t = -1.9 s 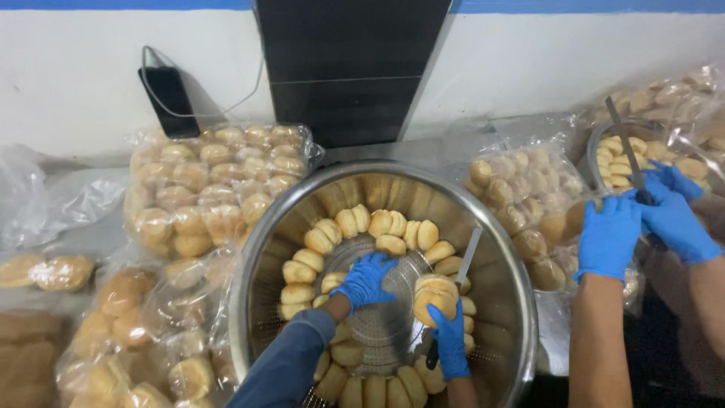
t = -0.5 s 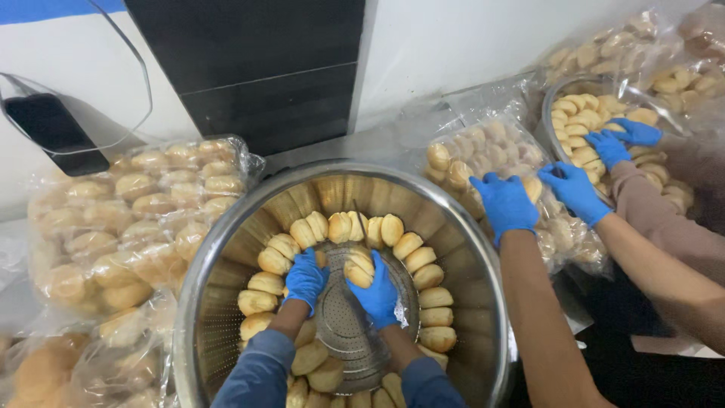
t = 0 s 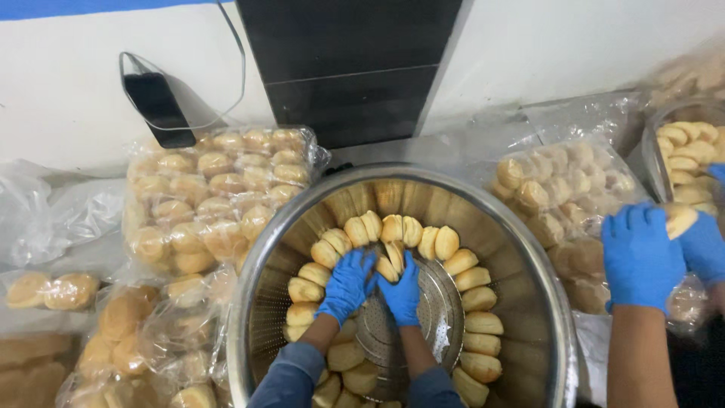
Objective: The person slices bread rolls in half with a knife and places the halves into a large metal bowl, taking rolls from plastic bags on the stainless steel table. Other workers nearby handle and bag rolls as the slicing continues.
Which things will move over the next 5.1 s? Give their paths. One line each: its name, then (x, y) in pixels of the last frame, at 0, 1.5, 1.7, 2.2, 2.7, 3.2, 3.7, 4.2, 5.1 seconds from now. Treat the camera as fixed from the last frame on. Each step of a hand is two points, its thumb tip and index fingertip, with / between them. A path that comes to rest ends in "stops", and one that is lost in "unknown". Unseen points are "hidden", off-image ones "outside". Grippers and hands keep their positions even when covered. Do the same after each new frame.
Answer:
long bread knife: hidden hidden hidden (334, 284) (169, 295) (242, 351) (274, 349) (259, 369) (229, 331)
pair of sliced bread rolls: (391, 263) (365, 259) stops
pair of round bread rolls: hidden hidden hidden (122, 292) outside outside outside outside outside
small clear plastic bag: hidden hidden hidden (161, 291) (155, 389) (152, 400) outside outside outside
left hand: (377, 282)/(367, 258) (386, 367)/(385, 356) (373, 349)/(377, 319) (160, 291)/(133, 284) (139, 394)/(128, 362) (71, 405)/(91, 395) outside outside outside
right hand: (376, 276)/(406, 254) (391, 255)/(403, 249) (402, 275)/(413, 266) (328, 334)/(324, 321) (175, 359)/(172, 337) (226, 402)/(221, 387) outside/(225, 400) outside (229, 400)/(237, 401)

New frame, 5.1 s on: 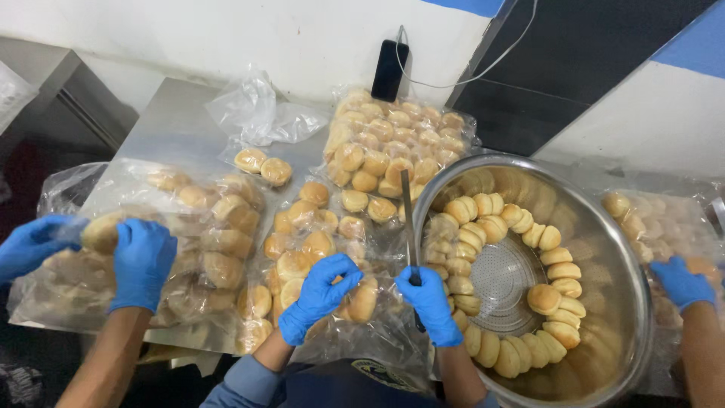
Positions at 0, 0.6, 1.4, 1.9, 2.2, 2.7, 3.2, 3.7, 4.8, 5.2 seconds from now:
long bread knife: (409, 232) (418, 206) hidden hidden (375, 229) (383, 210) (366, 194) (392, 276) (372, 216) (383, 269)
pair of round bread rolls: (360, 297) (365, 288) (359, 307) (348, 340) (340, 340) (329, 339) (360, 254) (347, 218) (353, 262) (356, 250)
small clear plastic bag: (379, 289) (379, 270) (371, 287) (360, 281) (370, 307) hidden hidden hidden hidden hidden
left hand: (360, 277)/(356, 276) (374, 252)/(362, 255) (361, 265)/(354, 262) (332, 274)/(318, 268) (360, 363)/(362, 332) (331, 346)/(322, 312) (352, 242)/(367, 235) (343, 212)/(339, 201) (339, 271)/(347, 252) (360, 260)/(339, 227)
right hand: (395, 280)/(398, 283) (392, 245)/(395, 245) (371, 261)/(378, 258) (378, 244)/(388, 249) (375, 263)/(393, 254) (383, 236)/(391, 224) (355, 237)/(369, 224) (392, 223)/(405, 215) (374, 255)/(372, 259) (402, 294)/(397, 301)

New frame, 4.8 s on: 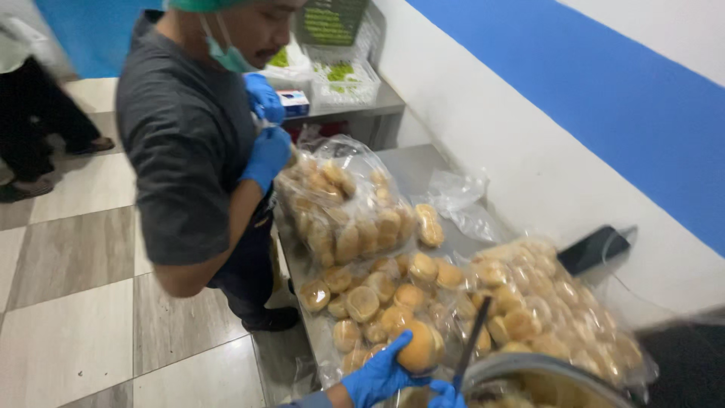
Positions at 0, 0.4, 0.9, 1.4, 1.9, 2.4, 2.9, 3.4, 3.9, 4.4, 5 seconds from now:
long bread knife: (470, 343) (433, 385) outside outside outside outside outside outside outside hidden hidden
pair of round bread rolls: (419, 346) (432, 328) (455, 391) (443, 383) outside (424, 349) outside outside outside outside outside
left hand: (403, 336)/(423, 337) (427, 336)/(438, 305) (447, 390)/(468, 357) (424, 388)/(460, 359) outside/(458, 396) (410, 346)/(433, 338) outside outside outside outside outside
right hand: (438, 371)/(433, 374) outside outside (487, 335)/(482, 311) (441, 289)/(443, 292) outside outside outside outside outside outside

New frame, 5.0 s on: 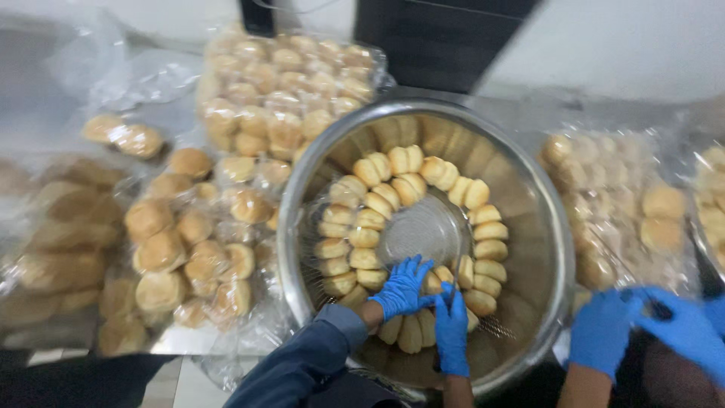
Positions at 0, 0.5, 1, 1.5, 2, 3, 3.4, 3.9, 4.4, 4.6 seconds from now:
long bread knife: hidden (413, 244) (253, 276) (279, 251) (248, 243) (329, 172) (295, 177) (259, 181) (232, 199) (228, 185)
pair of round bread rolls: (444, 278) (430, 284) stops
pair of round bread rolls: hidden hidden hidden hidden hidden (295, 248) (275, 246) (265, 237) (270, 234) (271, 232)
small clear plastic bag: hidden hidden (243, 325) (280, 337) (290, 320) (313, 218) (277, 214) (239, 210) (248, 201) (249, 199)
left hand: (434, 298)/(429, 262) (248, 195)/(237, 190) (236, 313)/(250, 318) (272, 326)/(276, 332) (282, 353)/(292, 353) (277, 259)/(284, 251) (247, 250)/(261, 245) (224, 229)/(213, 217) (251, 219)/(231, 213) (242, 218)/(235, 218)
right hand: (436, 297)/(446, 286) (396, 288)/(396, 275) (249, 338)/(250, 312) (280, 342)/(291, 323) (294, 283)/(304, 279) (330, 221)/(340, 200) (292, 208)/(298, 207) (277, 211)/(288, 212) (262, 208)/(265, 202) (264, 195)/(268, 191)

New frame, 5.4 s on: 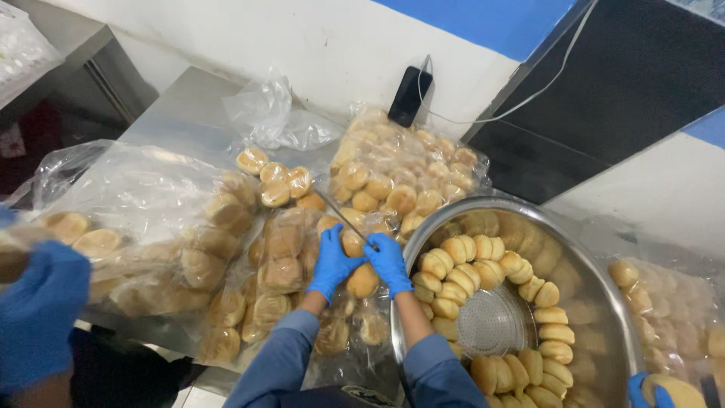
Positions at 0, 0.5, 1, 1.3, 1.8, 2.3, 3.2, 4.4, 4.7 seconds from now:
long bread knife: (346, 221) (363, 214) (373, 214) (380, 215) (389, 250) (426, 295) (375, 312) (385, 358) (395, 358)
pair of round bread rolls: (360, 266) (365, 272) (372, 306) (327, 285) (355, 320) (387, 325) (381, 310) (348, 296) (374, 336)
small clear plastic bag: (357, 236) (373, 244) (372, 244) (364, 244) hidden hidden hidden hidden hidden
left hand: (367, 256)/(337, 223) (365, 273)/(359, 253) (375, 318)/(378, 289) (313, 293)/(322, 271) (338, 298)/(362, 288) (363, 309)/(374, 294) (354, 304)/(376, 276) (335, 311)/(352, 261) (357, 346)/(382, 295)
right hand: (366, 247)/(370, 242) (375, 238)/(381, 242) (374, 238)/(380, 241) (367, 258)/(375, 249) (398, 307)/(394, 291) (496, 310)/(499, 296) (528, 326)/(536, 319) (409, 402)/(406, 385) (405, 390)/(405, 375)

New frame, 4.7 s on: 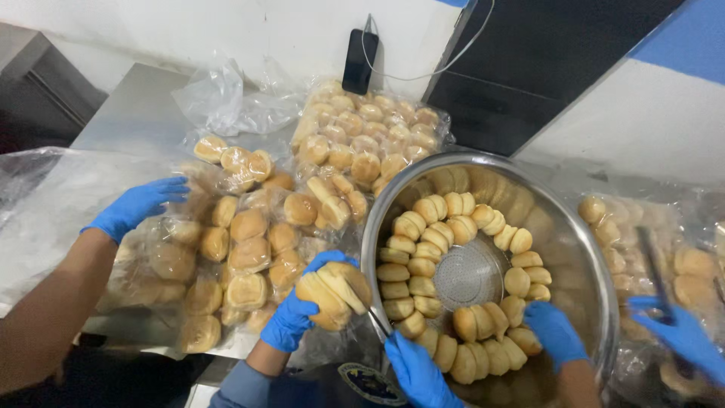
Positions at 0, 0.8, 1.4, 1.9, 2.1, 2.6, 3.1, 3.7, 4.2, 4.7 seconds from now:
long bread knife: (376, 321) (378, 326) (388, 345) (501, 312) (466, 302) hidden hidden (404, 228) (424, 227) (479, 283)
pair of round bread rolls: (333, 295) (342, 295) (354, 288) (479, 324) (457, 321) (448, 316) stops
small plastic bag of rolls: hidden hidden (327, 204) (327, 204) (327, 204) (327, 204) (327, 204) (331, 233) (342, 321) (354, 342)
left hand: (323, 308)/(348, 259) (337, 315)/(355, 271) (328, 304)/(345, 249) (461, 289)/(474, 283) (441, 314)/(442, 305) (428, 311)/(428, 304) (444, 316)/(448, 296) (310, 261)/(308, 260) (346, 293)/(358, 284) (389, 314)/(365, 308)
right hand: (388, 349)/(388, 335) (385, 351)/(393, 334) (387, 372)/(397, 364) (460, 328)/(473, 315) (454, 320)/(451, 322) (425, 315)/(451, 321) (449, 340)/(461, 330) (394, 267)/(396, 247) (393, 279)/(386, 269) (643, 293)/(613, 284)

